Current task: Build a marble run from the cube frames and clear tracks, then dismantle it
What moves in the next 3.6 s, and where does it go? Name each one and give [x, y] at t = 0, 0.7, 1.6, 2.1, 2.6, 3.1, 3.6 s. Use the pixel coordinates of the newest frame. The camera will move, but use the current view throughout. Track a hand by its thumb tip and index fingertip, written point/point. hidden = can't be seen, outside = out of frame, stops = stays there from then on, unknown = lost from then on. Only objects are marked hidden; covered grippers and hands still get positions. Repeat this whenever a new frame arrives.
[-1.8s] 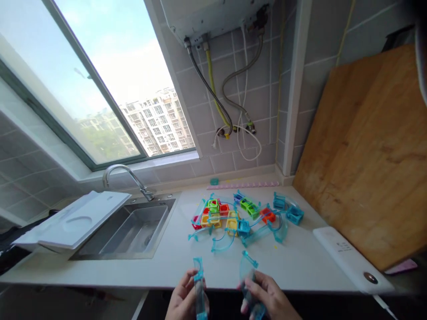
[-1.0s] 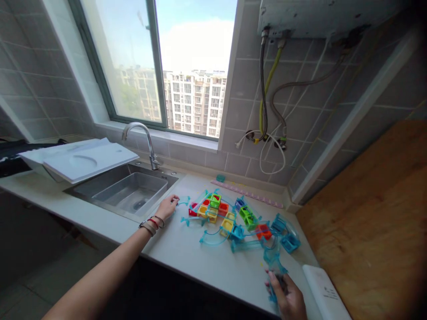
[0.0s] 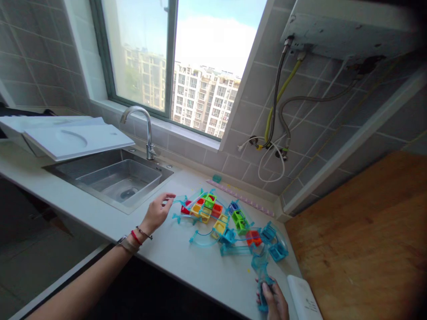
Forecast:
clear blue curved track: [262, 277] [261, 209] [252, 212] [245, 210] stops
left hand: [173, 201]/[175, 198] [173, 230]/[177, 226] [171, 228]/[175, 226] [171, 228]/[174, 226] stops
right hand: [263, 282]/[258, 282] [265, 214]/[271, 201] [247, 210]/[249, 211] [245, 209]/[246, 210] [241, 196]/[242, 193] [213, 182]/[215, 180] [223, 180]/[225, 180]

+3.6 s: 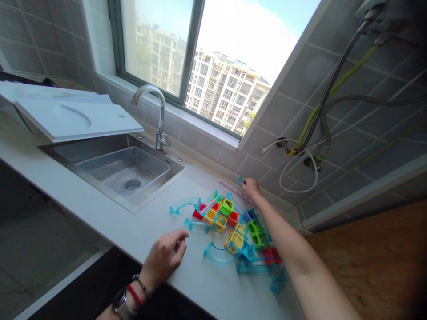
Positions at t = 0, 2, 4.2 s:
pink snake twist puzzle: [246, 197] [233, 177] [185, 283]
left hand: [184, 240]/[188, 238] [256, 185]/[256, 182] outside/[222, 305]
right hand: [240, 183]/[241, 182] [278, 294]/[269, 296] outside

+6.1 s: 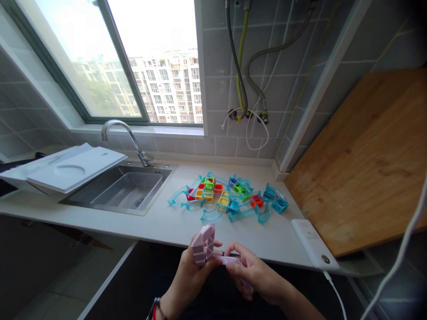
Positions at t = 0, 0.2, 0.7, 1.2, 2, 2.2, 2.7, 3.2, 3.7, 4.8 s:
pink snake twist puzzle: [212, 253] [219, 262] [230, 264] [233, 265] [238, 274] [237, 277] [232, 256] [235, 264] [233, 264] [230, 256]
left hand: [220, 261]/[216, 243] [222, 258]/[217, 234] [232, 277]/[228, 245] [220, 267]/[222, 250] [229, 262]/[211, 263] [224, 243]/[211, 256] [220, 244]/[225, 234] [225, 228]/[219, 229] [229, 238]/[222, 243] [228, 244]/[226, 248]
right hand: [227, 267]/[224, 261] [228, 272]/[222, 267] [235, 249]/[235, 244] [252, 255]/[250, 248] [235, 270]/[226, 257] [232, 263]/[224, 251] [231, 252]/[233, 254] [238, 232]/[230, 243] [225, 249]/[218, 253] [217, 260]/[214, 254]

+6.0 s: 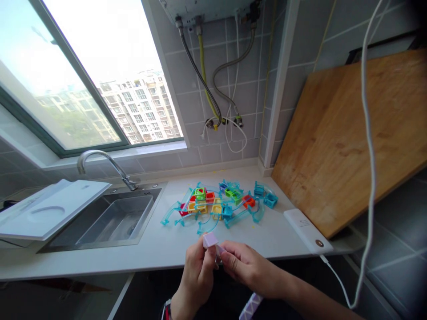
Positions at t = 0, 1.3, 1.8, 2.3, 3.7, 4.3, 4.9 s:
pink snake twist puzzle: [227, 262] [231, 255] [222, 251] [231, 262] [238, 251] [232, 250] [227, 250]
left hand: [212, 245]/[215, 261] [217, 232]/[215, 239] [215, 241]/[211, 235] [219, 247]/[219, 256] [224, 245]/[217, 250] [222, 239]/[221, 247] [223, 241]/[221, 249]
right hand: [221, 254]/[222, 270] [221, 254]/[223, 260] [215, 252]/[215, 255] [225, 248]/[221, 269] [229, 264]/[234, 263] [225, 257]/[227, 260] [224, 257]/[225, 260]

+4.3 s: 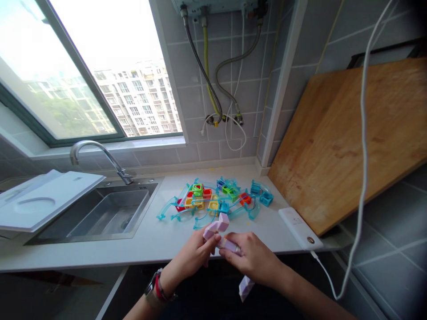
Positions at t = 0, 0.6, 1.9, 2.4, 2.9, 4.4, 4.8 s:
pink snake twist puzzle: [229, 245] [224, 245] [219, 255] [221, 252] [220, 255] [217, 247] [211, 262]
left hand: [219, 234]/[218, 242] [220, 236]/[218, 244] [209, 241]/[220, 243] [212, 236]/[218, 248] [214, 253]/[214, 251] [202, 244]/[212, 243] [204, 266]/[216, 257]
right hand: [222, 252]/[223, 254] [221, 252]/[222, 254] [226, 270]/[223, 270] [223, 264]/[222, 269] [227, 272]/[224, 269] [228, 246]/[221, 251] [221, 252]/[214, 284]

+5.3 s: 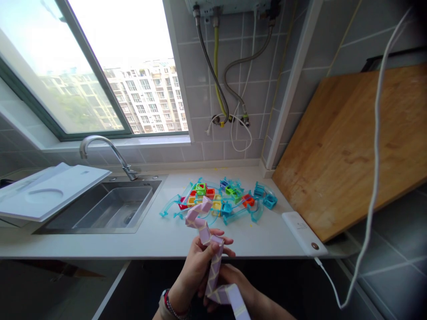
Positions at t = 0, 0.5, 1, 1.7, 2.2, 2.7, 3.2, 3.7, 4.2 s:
pink snake twist puzzle: [215, 262] [217, 264] [218, 244] [217, 240] [207, 237] [210, 240] [214, 240] [185, 220] [201, 230]
left hand: [217, 241]/[219, 234] [218, 237]/[216, 227] [222, 245]/[225, 238] [221, 241]/[225, 239] [215, 241]/[216, 236] [219, 246]/[223, 246] [218, 241]/[219, 236] [194, 224]/[195, 209] [202, 243]/[217, 227]
right hand: [216, 257]/[203, 283] [222, 253]/[211, 270] [224, 251]/[222, 265] [226, 246]/[229, 240] [232, 240]/[230, 231] [240, 250]/[230, 240] [236, 264]/[225, 253] [239, 281]/[232, 272] [240, 282]/[234, 270]

